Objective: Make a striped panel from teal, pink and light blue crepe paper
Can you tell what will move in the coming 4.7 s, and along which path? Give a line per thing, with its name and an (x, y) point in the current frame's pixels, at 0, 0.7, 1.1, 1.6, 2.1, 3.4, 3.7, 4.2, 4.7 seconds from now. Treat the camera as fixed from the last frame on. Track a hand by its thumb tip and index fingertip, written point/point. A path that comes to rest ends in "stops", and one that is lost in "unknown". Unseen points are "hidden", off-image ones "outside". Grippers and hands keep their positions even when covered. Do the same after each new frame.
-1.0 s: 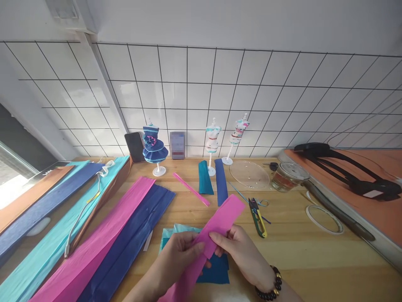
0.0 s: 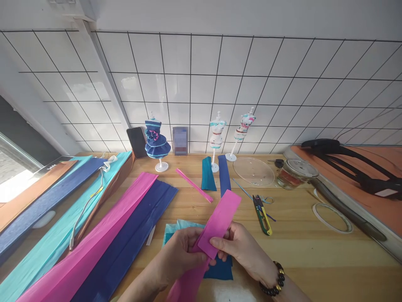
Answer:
folded pink crepe paper strip: (206, 246) (207, 247) (207, 249) (207, 251) (206, 251) (224, 248) stops
left hand: (217, 261)/(222, 242) (216, 251)/(225, 248) (215, 264)/(231, 252) (217, 275)/(227, 251) (213, 259)/(223, 252) (220, 285)/(217, 281) (222, 277)/(218, 274) (224, 280)/(219, 273) (225, 282)/(216, 281)
right hand: (209, 239)/(210, 241) (206, 244)/(210, 243) (204, 244)/(211, 249) (205, 243)/(211, 250) (203, 244)/(210, 251) (236, 206)/(231, 208) (233, 208)/(227, 212) (243, 200)/(227, 199) (239, 202)/(231, 197)

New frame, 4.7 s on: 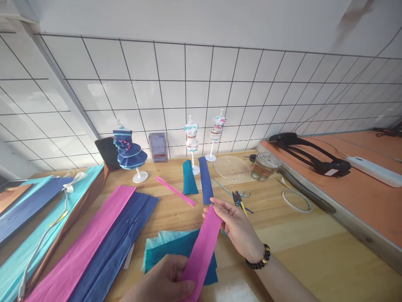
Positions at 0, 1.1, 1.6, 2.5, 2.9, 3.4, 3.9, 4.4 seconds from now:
folded pink crepe paper strip: (202, 253) (181, 261) (184, 259) (186, 256) (186, 257) (184, 264) (188, 267) (187, 271)
left hand: (205, 290)/(199, 291) (189, 242)/(195, 238) (180, 237)/(173, 222) (178, 240)/(179, 232) (182, 250)/(188, 243) (182, 253)/(185, 251) (193, 256)/(198, 274) (194, 255)/(202, 265)
right hand: (215, 204)/(210, 199) (185, 251)/(180, 245) (189, 250)/(184, 240) (190, 250)/(183, 250) (194, 249)/(187, 250) (196, 251)/(194, 259) (200, 234)/(199, 237) (191, 233)/(192, 226)

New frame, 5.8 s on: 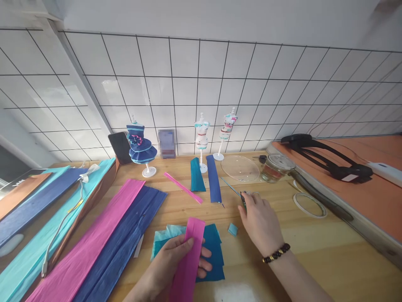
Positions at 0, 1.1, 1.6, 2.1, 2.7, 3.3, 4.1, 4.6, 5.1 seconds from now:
folded pink crepe paper strip: (188, 260) (174, 260) (175, 260) (175, 260) (174, 259) (178, 260) (179, 261) (179, 260) (183, 263)
yellow and green thread snips: (246, 207) (216, 225) (213, 230) (211, 230) (211, 232) (210, 232) (207, 232) stops
left hand: (198, 238)/(204, 246) (186, 228)/(195, 236) (187, 228)/(196, 240) (188, 228)/(196, 240) (189, 229)/(196, 238) (193, 233)/(198, 253) (193, 235)/(202, 242) (194, 236)/(201, 243) (197, 240)/(202, 267)
right hand: (242, 206)/(240, 197) (210, 222)/(207, 229) (206, 231)/(201, 226) (205, 234)/(200, 227) (205, 234)/(203, 235) (207, 237)/(201, 221) (207, 236)/(200, 222) stops

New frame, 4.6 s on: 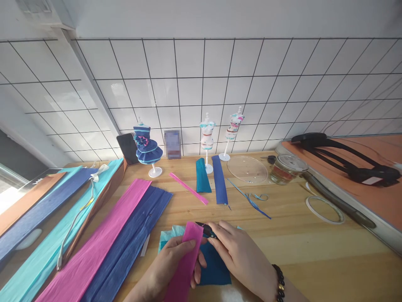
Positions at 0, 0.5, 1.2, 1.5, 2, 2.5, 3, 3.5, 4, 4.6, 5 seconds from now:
folded pink crepe paper strip: (185, 262) (189, 264) (190, 265) (190, 265) (190, 265) (184, 262) (183, 243) (188, 231) (206, 257) (189, 263) (185, 257)
yellow and green thread snips: (212, 235) (211, 235) (210, 236) (209, 236) (209, 236) (220, 227) (215, 253) (225, 232) (239, 223) (221, 244) (218, 229)
left hand: (200, 238)/(207, 245) (203, 242)/(208, 270) (203, 247)/(207, 271) (204, 245)/(209, 271) (204, 247)/(210, 264) (198, 236)/(205, 241) (176, 218)/(183, 211) (176, 219)/(186, 213) (142, 235)/(195, 213) (199, 240)/(201, 258) (195, 229)/(195, 244)
right hand: (212, 238)/(206, 225) (211, 240)/(203, 224) (211, 240)/(201, 225) (210, 240)/(200, 225) (211, 240)/(200, 227) (212, 230)/(207, 221) (196, 259)/(203, 268) (212, 239)/(214, 241) (223, 223)/(222, 226) (208, 248)/(204, 231) (213, 233)/(208, 222)

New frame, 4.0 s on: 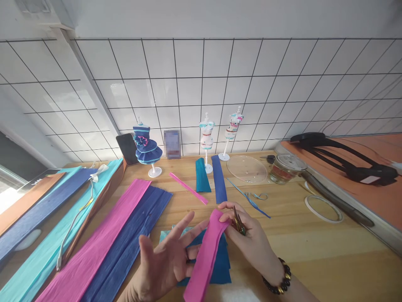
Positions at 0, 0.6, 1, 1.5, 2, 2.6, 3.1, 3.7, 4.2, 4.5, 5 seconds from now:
folded pink crepe paper strip: (206, 256) (189, 262) (185, 257) (186, 259) (188, 260) (187, 260) (188, 261) (189, 265) (189, 265) (189, 265) (183, 260)
yellow and green thread snips: (239, 222) (221, 243) (218, 228) (216, 231) (212, 231) (211, 231) (211, 232) (210, 233) (210, 233) (216, 226) (247, 215)
left hand: (142, 234)/(195, 213) (199, 240)/(201, 258) (195, 228)/(195, 244) (199, 230)/(199, 244) (202, 234)/(199, 246) (202, 235)/(199, 245) (203, 236)/(200, 245) (206, 240)/(203, 249) (207, 241)/(202, 251) (205, 239)/(201, 249) (195, 231)/(194, 242)
right hand: (223, 222)/(222, 225) (208, 247)/(204, 230) (213, 232)/(208, 221) (213, 235)/(207, 221) (212, 235)/(205, 220) (212, 236)/(204, 221) (210, 236)/(202, 221) (211, 237)/(203, 223) (212, 238)/(203, 223) (216, 228)/(210, 212) (244, 213)/(240, 207)

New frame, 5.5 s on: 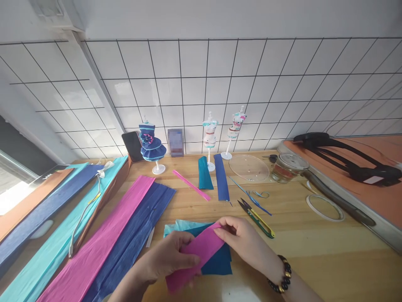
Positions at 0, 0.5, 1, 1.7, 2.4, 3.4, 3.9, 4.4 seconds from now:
folded pink crepe paper strip: (197, 255) (197, 258) (192, 260) (193, 266) (205, 267) (225, 252) (223, 253) (223, 255)
stack of teal and light blue crepe strips: (192, 230) (192, 230) (192, 230) (198, 237) (205, 244) (205, 238) (201, 238) (205, 238)
teal crepe paper strip: (214, 267) (214, 267) (214, 267) (214, 267) (216, 276) (237, 254) (214, 251) (232, 256)
left hand: (205, 262)/(199, 258) (176, 267)/(169, 264) (173, 268)/(166, 265) (201, 252)/(191, 226) (194, 260)/(194, 260) (211, 239)/(215, 232) (205, 228)/(208, 238) (206, 228)/(205, 244)
right hand: (216, 228)/(216, 238) (230, 250)/(218, 245) (212, 273)/(200, 261) (210, 270)/(205, 268) (225, 258)/(223, 223) (228, 231)/(224, 216) (228, 234)/(229, 214) (227, 241)/(220, 239)

